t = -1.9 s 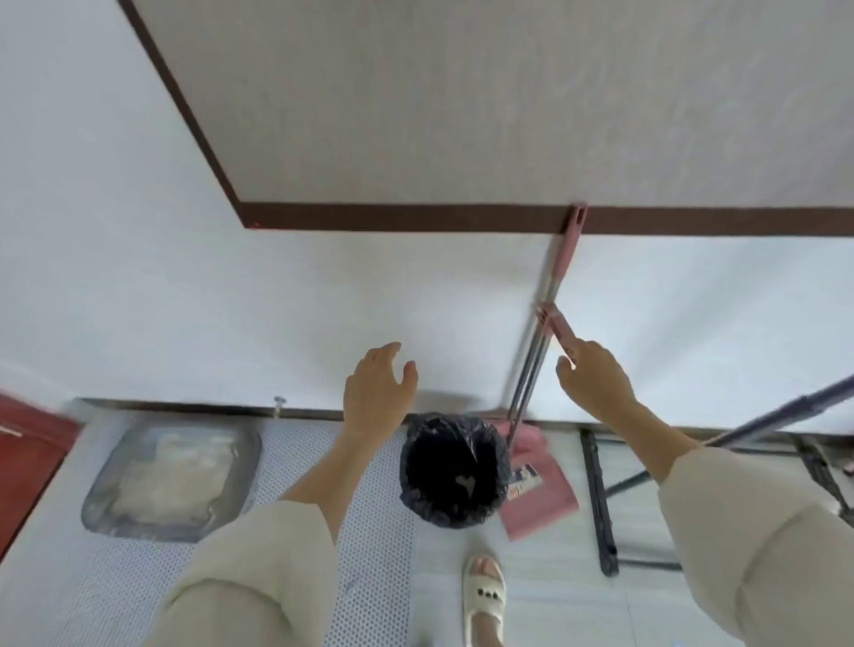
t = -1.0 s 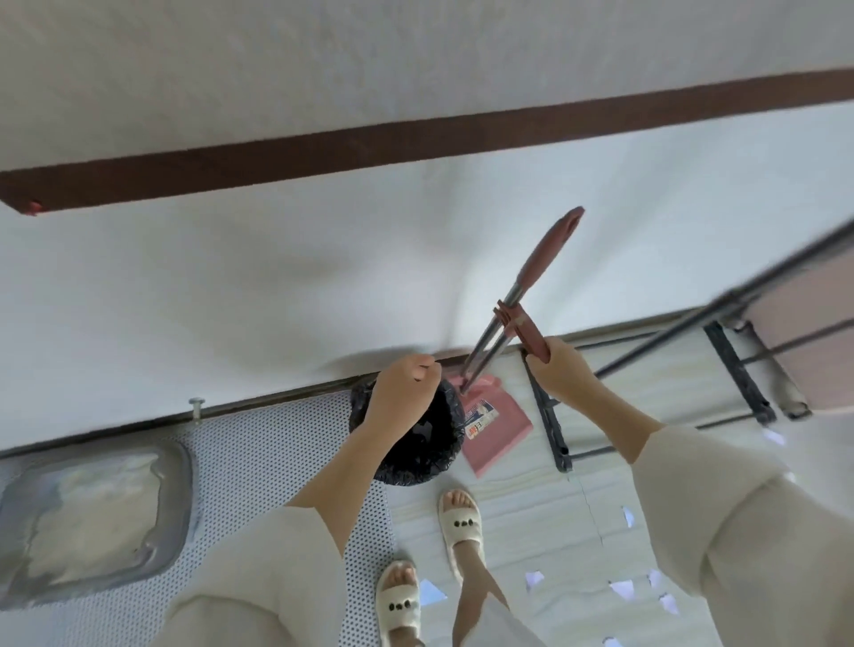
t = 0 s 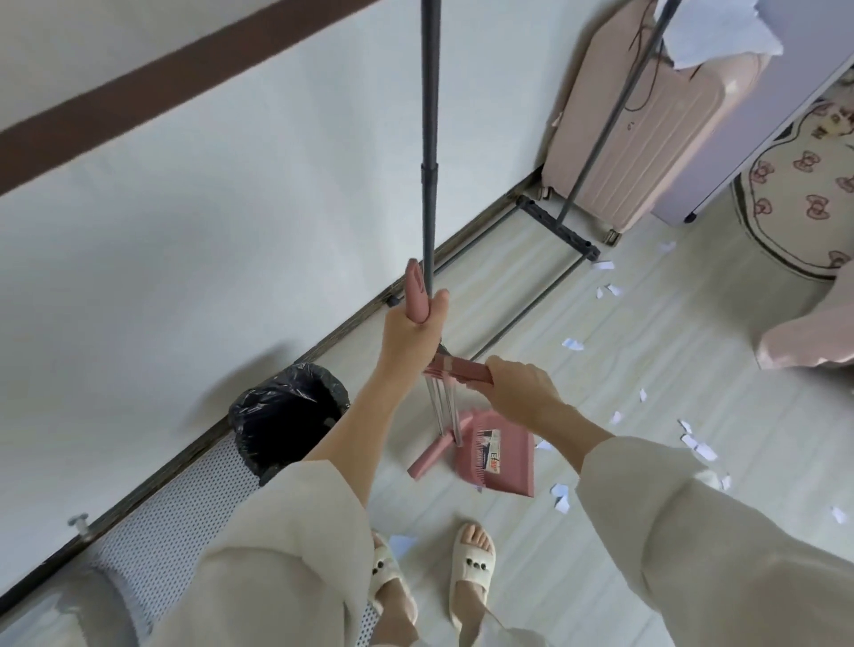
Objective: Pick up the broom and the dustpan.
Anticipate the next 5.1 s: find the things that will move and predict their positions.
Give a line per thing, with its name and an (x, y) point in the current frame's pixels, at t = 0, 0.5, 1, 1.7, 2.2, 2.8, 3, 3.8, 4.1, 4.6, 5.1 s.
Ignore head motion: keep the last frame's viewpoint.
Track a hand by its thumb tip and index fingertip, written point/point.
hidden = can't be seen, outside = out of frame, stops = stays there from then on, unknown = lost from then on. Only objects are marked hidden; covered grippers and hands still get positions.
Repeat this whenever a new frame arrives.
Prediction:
pink broom with metal pole: (432, 387) (446, 383) (492, 424) (498, 435) (512, 441) (519, 455) (521, 446) (580, 403) (600, 396) (591, 403) (594, 444)
pink long-handled dustpan: (494, 451) (509, 456) (523, 437) (453, 494) (453, 502) (453, 511) (454, 508) (485, 507) (495, 499) (483, 502) (463, 481)
left hand: (446, 291)/(445, 327) (458, 332)/(458, 334) (516, 390)/(491, 383) (535, 373)/(511, 380) (538, 402)/(518, 390) (513, 431)/(481, 433) (525, 425)/(489, 425) (551, 411)/(516, 408) (561, 407)/(526, 405) (552, 410)/(504, 414) (476, 424)/(455, 427)
right hand: (467, 374)/(488, 378) (487, 378)/(485, 375) (554, 345)/(560, 327) (597, 348)/(584, 346) (600, 358)/(587, 355) (547, 425)/(538, 412) (538, 399)/(546, 401) (590, 356)/(595, 374) (607, 355)/(627, 371) (615, 361)/(626, 399) (603, 418)/(641, 431)

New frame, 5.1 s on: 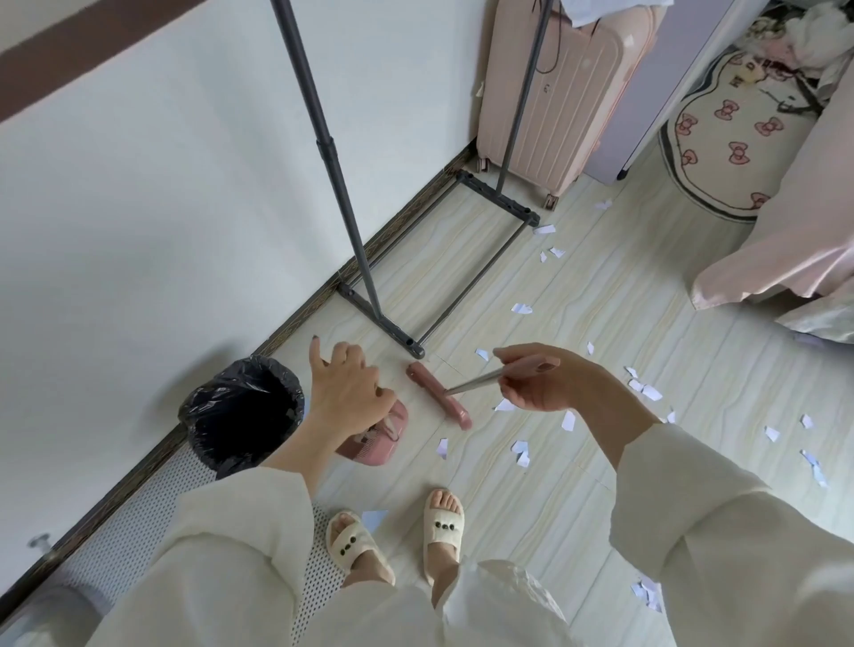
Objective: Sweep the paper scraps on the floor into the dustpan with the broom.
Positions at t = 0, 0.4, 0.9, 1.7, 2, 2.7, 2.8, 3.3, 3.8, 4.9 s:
pink broom with metal pole: (483, 380) (459, 411) (421, 515) outside outside (619, 628) (641, 632) (570, 478) (552, 392) (627, 265)
pink long-handled dustpan: (378, 435) (373, 431) (319, 508) (299, 616) (355, 609) (462, 569) (484, 560) (479, 424) (468, 353) (585, 222)
large pale blue paper scrap: (372, 519) (372, 519) (372, 519) (378, 536) (426, 526) (536, 504) (569, 506) hidden hidden hidden
bunch of pale paper scraps: (520, 454) (520, 454) (520, 454) (520, 454) (520, 454) (545, 459) (574, 480) hidden hidden hidden
left hand: (384, 381)/(369, 387) (357, 387)/(310, 373) (290, 455)/(281, 454) (297, 626)/(284, 610) (349, 621)/(330, 594) (460, 570)/(437, 549) (472, 559)/(447, 538) (482, 407)/(462, 398) (482, 314)/(464, 310) (586, 205)/(565, 201)
right hand: (490, 356)/(519, 361) (491, 415)/(476, 414) (449, 532)/(438, 537) outside outside outside outside (587, 507)/(587, 517) (569, 408)/(565, 409) (635, 282)/(633, 279)

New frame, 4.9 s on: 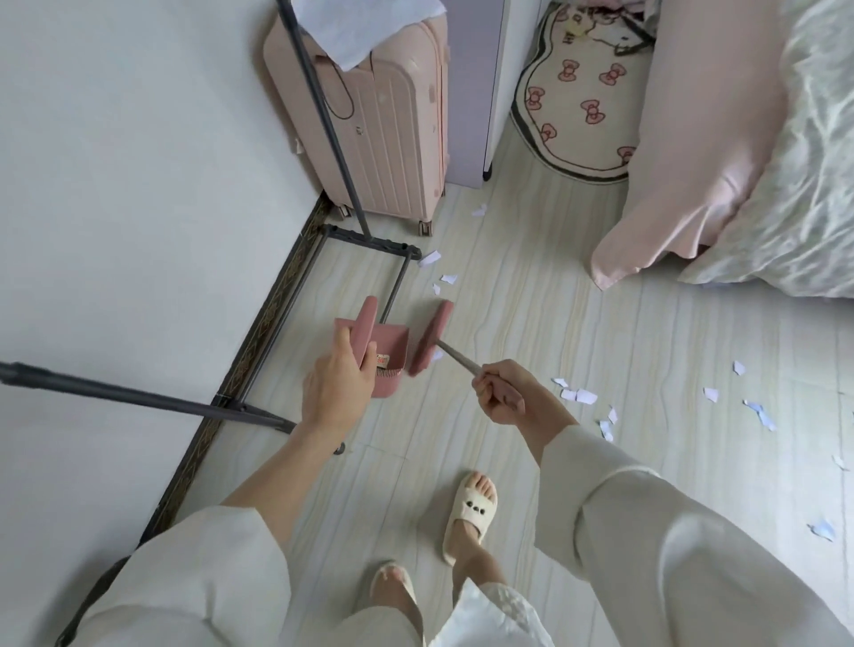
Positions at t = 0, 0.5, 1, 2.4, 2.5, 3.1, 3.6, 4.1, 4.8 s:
pink broom with metal pole: (466, 362) (533, 332) (454, 220) (531, 180) (536, 196) (664, 366) (675, 390) (729, 391) (695, 326)
pink long-handled dustpan: (380, 358) (412, 305) (385, 234) (448, 164) (452, 176) (544, 242) (565, 296) (620, 289) (598, 204)
left hand: (371, 341)/(351, 337) (405, 280)/(386, 282) (380, 183)/(365, 192) (449, 124)/(433, 131) (456, 135)/(439, 144) (553, 225)/(533, 224) (590, 304)/(567, 293) (641, 300)/(618, 288) (630, 218)/(612, 216)
right hand: (482, 377)/(476, 378) (540, 345)/(535, 340) (472, 233)/(468, 232) (550, 191)/(548, 187) (555, 213)/(557, 207) (653, 400)/(653, 397) (700, 424)/(702, 420) (743, 433)/(748, 435) (705, 352)/(721, 350)

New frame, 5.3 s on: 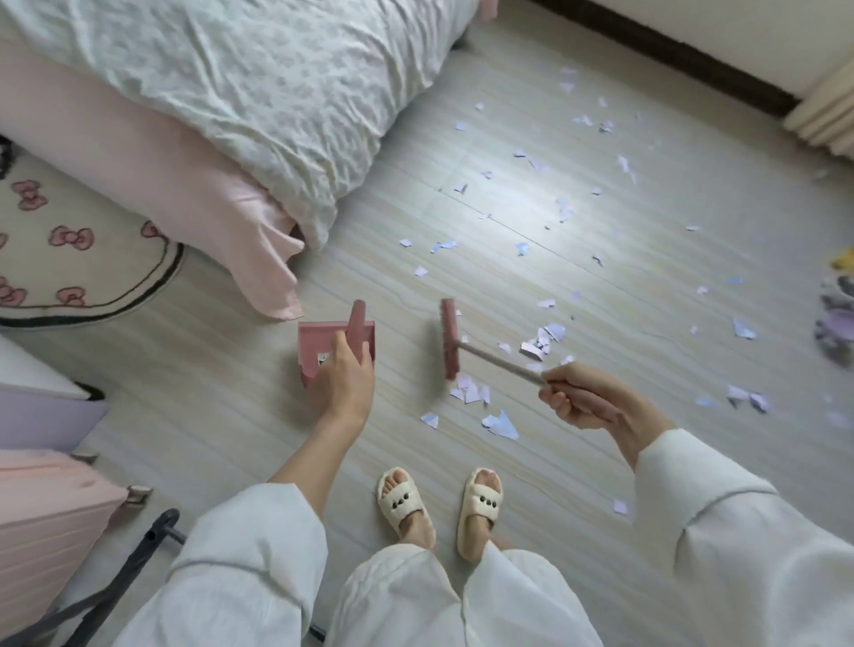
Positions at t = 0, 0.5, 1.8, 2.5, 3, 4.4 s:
pink broom with metal pole: (507, 365) (517, 432) outside outside outside outside
pink long-handled dustpan: (334, 351) (392, 349) (822, 473) outside outside outside
left hand: (361, 341)/(345, 340) (426, 347)/(405, 340) (828, 455)/(801, 446) outside outside outside
right hand: (543, 379)/(546, 385) (554, 449)/(561, 455) outside outside outside outside

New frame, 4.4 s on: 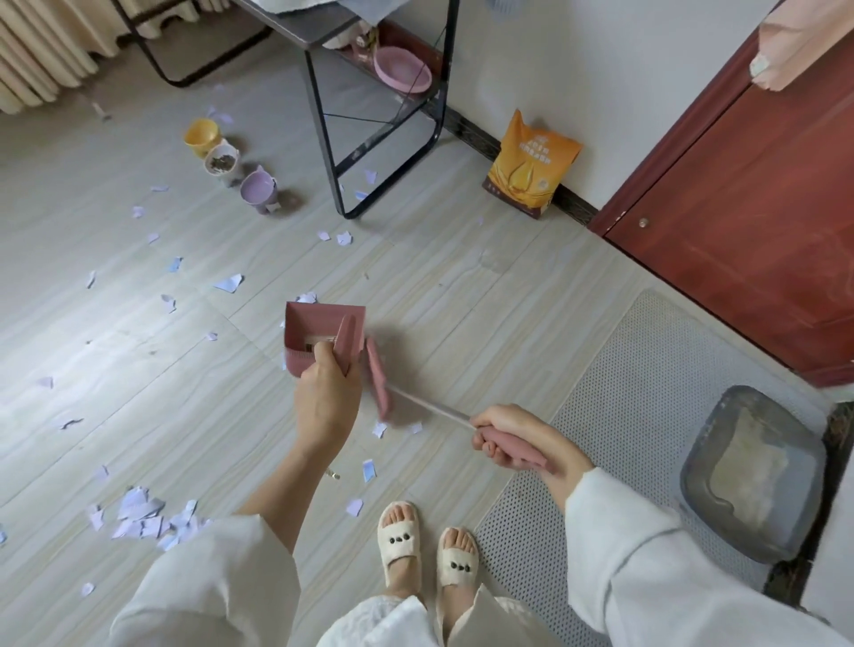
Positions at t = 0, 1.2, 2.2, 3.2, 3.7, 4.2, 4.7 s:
pink broom with metal pole: (440, 411) (534, 145) (505, 200) (354, 183) (308, 169) (295, 211) (341, 270)
pink long-handled dustpan: (324, 339) (433, 127) (363, 167) (234, 201) (189, 231) (172, 253) (205, 295)
left hand: (345, 353)/(335, 362) (428, 133)/(425, 140) (360, 173)/(353, 184) (248, 217)/(239, 228) (208, 244)/(198, 256) (194, 262)/(187, 278) (222, 306)/(218, 323)
right hand: (472, 424)/(471, 437) (545, 157)/(548, 161) (520, 210)/(517, 204) (376, 192)/(371, 189) (327, 174)/(326, 180) (328, 214)/(326, 216) (365, 276)/(362, 271)

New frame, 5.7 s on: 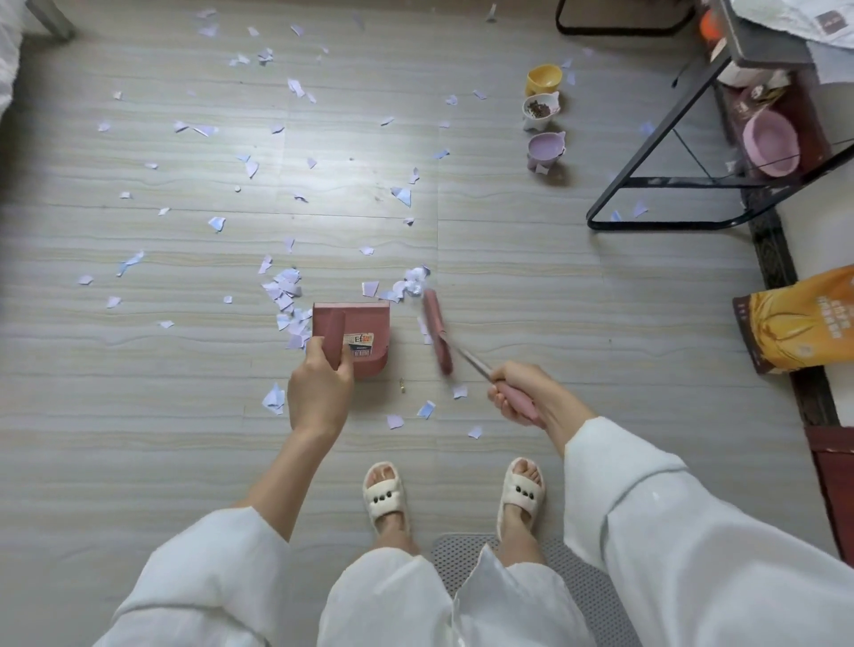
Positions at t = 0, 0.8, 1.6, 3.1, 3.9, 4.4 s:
pink broom with metal pole: (478, 365) (414, 436) (191, 479) (242, 457) (281, 343) (297, 259)
pink long-handled dustpan: (352, 337) (306, 380) (11, 455) (61, 417) (40, 349) (89, 268)
left hand: (343, 343)/(330, 351) (282, 390)/(272, 389) (19, 477)/(15, 479) (61, 431)/(57, 428) (47, 358)/(41, 358) (70, 268)/(66, 273)
right hand: (493, 381)/(491, 383) (417, 449)/(409, 441) (236, 476)/(230, 491) (239, 469)/(227, 455) (294, 359)/(277, 358) (309, 274)/(299, 269)

